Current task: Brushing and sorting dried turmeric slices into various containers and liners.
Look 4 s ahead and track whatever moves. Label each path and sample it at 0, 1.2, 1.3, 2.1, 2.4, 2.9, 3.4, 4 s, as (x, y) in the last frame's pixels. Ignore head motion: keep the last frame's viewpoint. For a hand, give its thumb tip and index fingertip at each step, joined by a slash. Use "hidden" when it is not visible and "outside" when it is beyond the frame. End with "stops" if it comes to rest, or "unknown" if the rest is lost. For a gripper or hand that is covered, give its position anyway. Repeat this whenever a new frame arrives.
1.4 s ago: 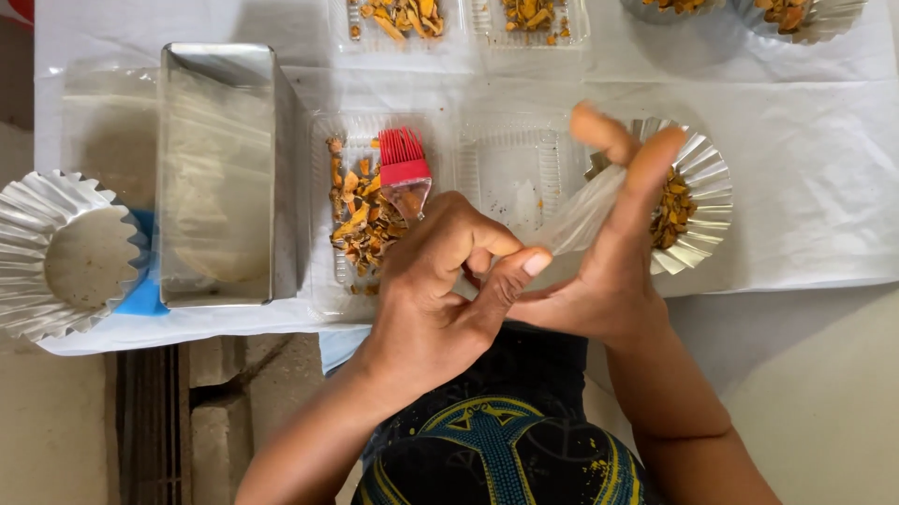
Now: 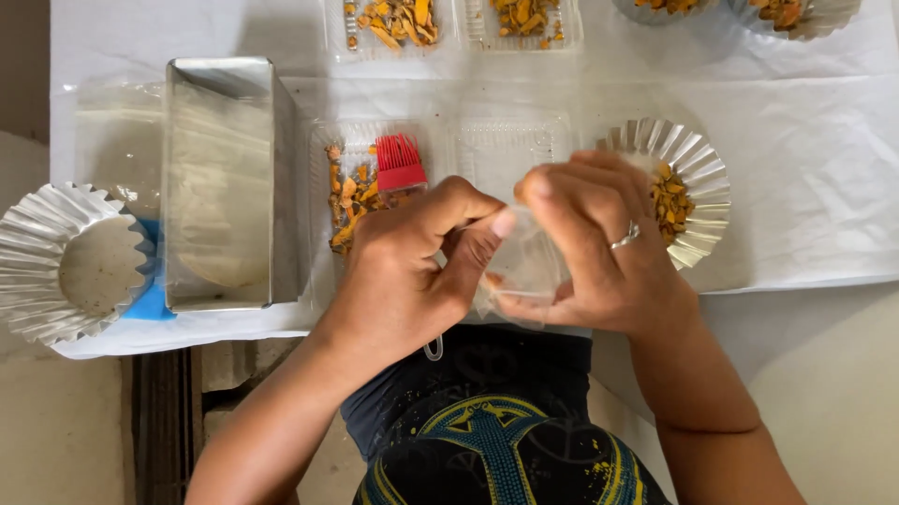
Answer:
clear plastic zip bag: (523, 267) (812, 240) (800, 244) (735, 200) (606, 124) (593, 124) (577, 131) (577, 129)
fluted metal tin: (667, 194) (667, 194) (667, 194) (551, 158) (518, 163) (524, 156) stops
bunch of dried turmeric slices: (669, 202) (669, 202) (669, 202) (541, 170) (514, 176) (534, 184) (509, 163) (547, 111)
left hand: (494, 231)/(496, 235) (487, 287)/(503, 261) (531, 272)/(535, 239) (472, 165)/(470, 134) (459, 173)/(436, 118) (501, 205)/(520, 165) (505, 174)/(504, 145) (552, 131)/(568, 80)
right hand: (483, 273)/(539, 180) (765, 249)/(848, 181) (758, 253)/(815, 182) (695, 252)/(750, 118) (608, 168)/(600, 57) (595, 166)/(584, 70) (585, 169)/(571, 82) (559, 172)/(567, 64)

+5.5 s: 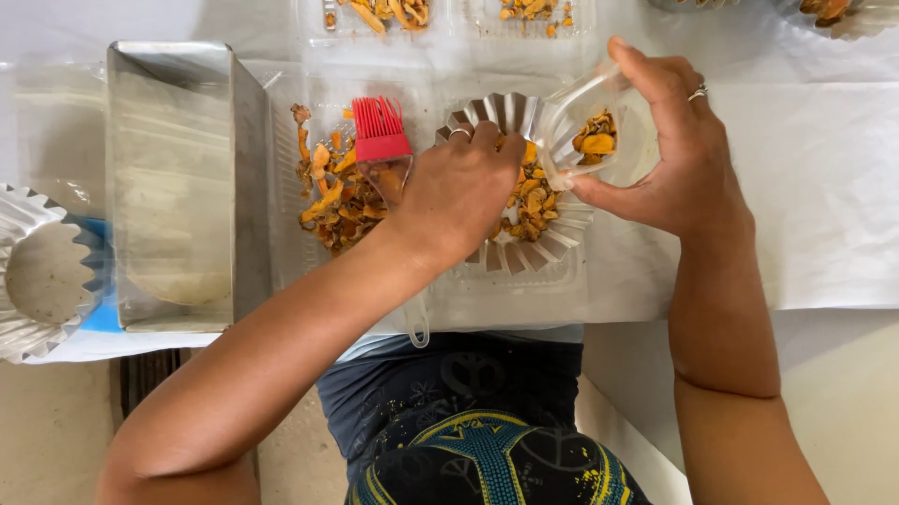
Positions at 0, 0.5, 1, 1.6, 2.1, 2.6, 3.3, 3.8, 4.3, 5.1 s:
clear plastic zip bag: (593, 129) (577, 138) (598, 126) (626, 113) (643, 98) (662, 107) (629, 132) (593, 141) (591, 140) (582, 152)
bunch of dried turmeric slices: (596, 137) (577, 151) (591, 131) (642, 137) (628, 135) (662, 137) (644, 145) (617, 152) (602, 161) (578, 164)
left hand: (472, 181)/(500, 155) (534, 125)/(542, 122) (537, 153)/(619, 80) (609, 170)/(608, 169) (628, 178)/(612, 142) (545, 176)/(552, 125) (506, 181)/(533, 144) (497, 150)/(513, 143) (543, 153)/(564, 67) (520, 172)/(601, 48)
right hand: (571, 168)/(623, 52) (564, 185)/(598, 63) (576, 169)/(622, 42) (570, 182)/(698, 33) (581, 145)/(712, 21) (610, 148)/(711, 23) (602, 174)/(635, 64) (567, 185)/(601, 82) (538, 206)/(606, 70) (544, 218)/(609, 73)

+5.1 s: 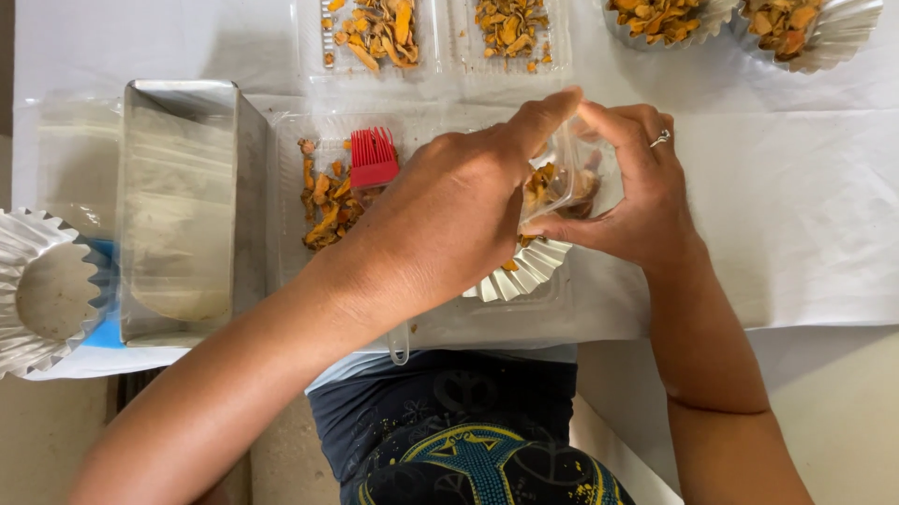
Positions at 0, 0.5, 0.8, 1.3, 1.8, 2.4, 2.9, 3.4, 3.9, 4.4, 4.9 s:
clear plastic zip bag: (562, 175) (558, 187) (573, 186) (589, 184) (612, 146) (584, 163) (574, 171) (593, 179) (567, 178) (649, 135) (614, 144)
bunch of dried turmeric slices: (559, 187) (554, 193) (568, 190) (579, 194) (612, 161) (587, 174) (572, 181) (580, 178) (561, 186) (641, 145) (613, 156)
left hand: (502, 194)/(569, 84) (559, 215)/(555, 179) (563, 197)/(572, 150) (604, 185)/(584, 151) (463, 239)/(498, 191) (467, 241)/(489, 240) (532, 137)/(542, 119) (558, 170)/(589, 136) (546, 218)/(534, 168) (520, 222)/(540, 194) (515, 249)/(520, 228)
right hand: (529, 237)/(584, 104) (523, 269)/(588, 118) (527, 224)/(606, 118) (532, 217)/(637, 96) (560, 177)/(655, 68) (545, 196)/(609, 90) (530, 214)/(596, 97) (546, 192)/(601, 97) (530, 240)/(604, 106) (588, 182)/(714, 56) (560, 185)/(665, 67)

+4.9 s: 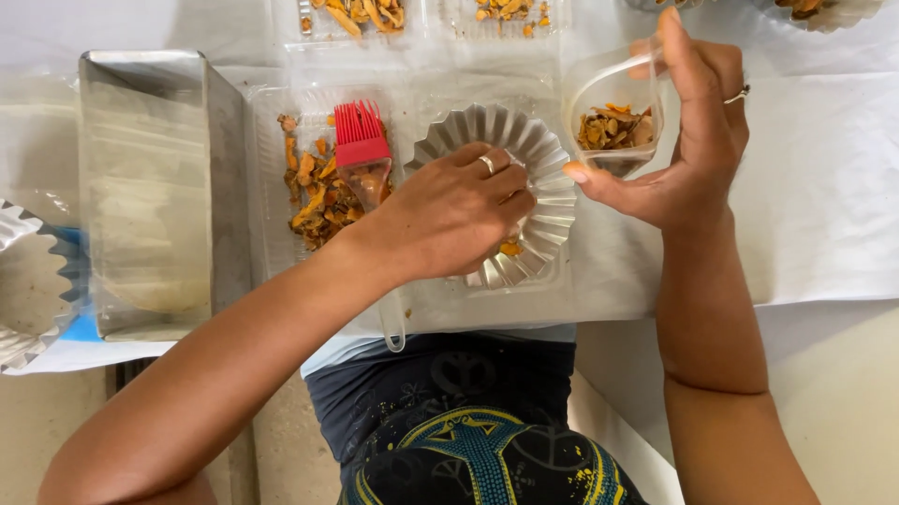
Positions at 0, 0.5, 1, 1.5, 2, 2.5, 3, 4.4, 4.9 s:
clear plastic zip bag: (615, 115) (608, 118) (593, 131) (573, 152) (577, 156) (583, 135) (586, 130) (585, 158) (572, 147)
bunch of dried turmeric slices: (614, 129) (608, 130) (592, 141) (568, 158) (565, 160) (576, 142) (579, 137) (579, 162) (570, 153)
left hand: (510, 230)/(515, 208) (508, 219)/(516, 219) (480, 217)/(500, 208) (487, 197)/(507, 188) (524, 169)/(581, 117) (463, 197)/(496, 203) (496, 210)/(506, 204) (541, 155)/(562, 142) (467, 173)/(488, 162)
right hand: (557, 161)/(673, 26) (555, 156)/(664, 28) (545, 173)/(626, 51) (537, 194)/(582, 75) (539, 197)/(578, 78) (541, 184)/(606, 53) (545, 177)/(612, 48) (542, 193)/(579, 87) (541, 197)/(596, 66)

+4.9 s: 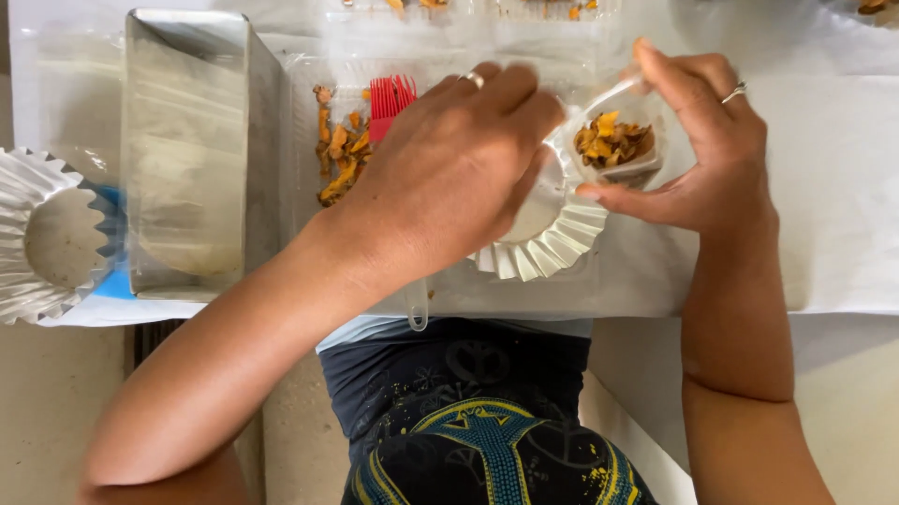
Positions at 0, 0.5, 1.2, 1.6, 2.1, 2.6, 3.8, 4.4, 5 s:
clear plastic zip bag: (615, 135) (614, 128) (616, 129) (612, 142) (612, 136) (609, 139) (631, 150) (642, 253) (601, 261)
bunch of dried turmeric slices: (612, 142) (610, 135) (608, 137) (605, 150) (603, 142) (599, 145) (624, 158) (627, 265) (588, 271)
left hand: (505, 156)/(528, 145) (485, 196)/(497, 199) (483, 210)/(500, 208) (558, 145)/(561, 166) (475, 196)/(476, 199) (488, 184)/(484, 201) (605, 218)/(595, 122) (588, 295)/(581, 269) (584, 230)/(571, 218)
right hand: (576, 186)/(650, 49) (575, 180)/(645, 44) (572, 184)/(642, 50) (572, 193)/(632, 63) (568, 190)/(639, 56) (565, 192)/(635, 59) (562, 210)/(702, 69) (715, 235)/(665, 168) (631, 225)/(631, 216)

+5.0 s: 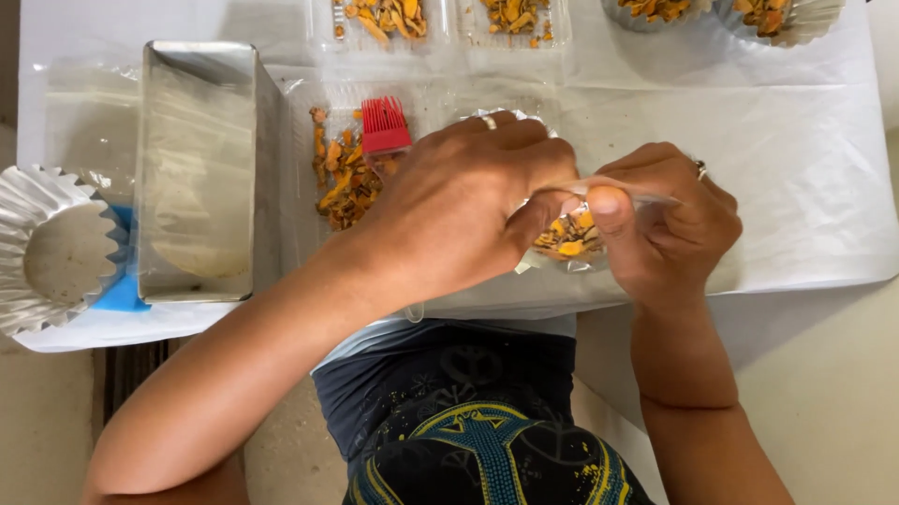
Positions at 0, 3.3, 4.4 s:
left hand: (563, 197)/(551, 188) outside/(171, 19) (309, 98)/(320, 95)
right hand: (600, 190)/(599, 188) (561, 141)/(578, 116) (668, 186)/(690, 143)

